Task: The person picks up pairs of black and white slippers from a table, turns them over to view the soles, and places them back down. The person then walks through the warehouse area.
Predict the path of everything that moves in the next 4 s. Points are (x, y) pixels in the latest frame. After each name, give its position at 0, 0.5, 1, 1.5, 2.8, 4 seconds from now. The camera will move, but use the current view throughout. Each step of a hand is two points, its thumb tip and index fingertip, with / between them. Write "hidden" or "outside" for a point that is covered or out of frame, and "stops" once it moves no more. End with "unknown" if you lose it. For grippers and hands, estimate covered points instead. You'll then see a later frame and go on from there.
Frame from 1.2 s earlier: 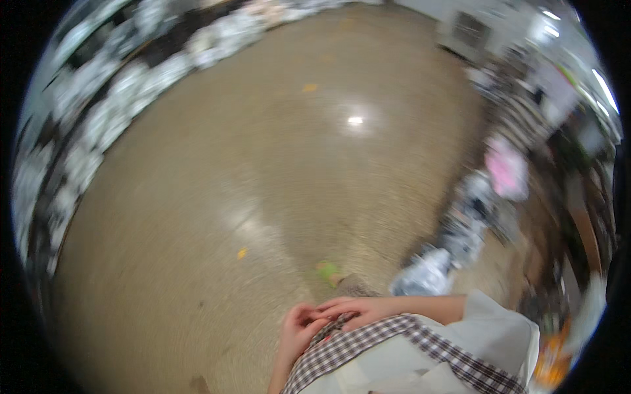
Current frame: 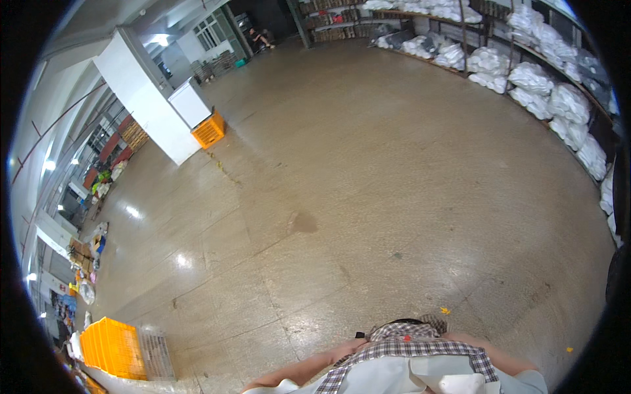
left hand: (371, 349)/(365, 351) (342, 288)/(344, 291) (319, 240)/(320, 247) (292, 151)/(292, 156) (272, 79)/(271, 81) (248, 64)/(248, 66)
right hand: (435, 344)/(433, 345) (436, 231)/(434, 231) (332, 138)/(328, 136) (360, 145)/(365, 146) (312, 96)/(315, 98) (295, 66)/(296, 68)

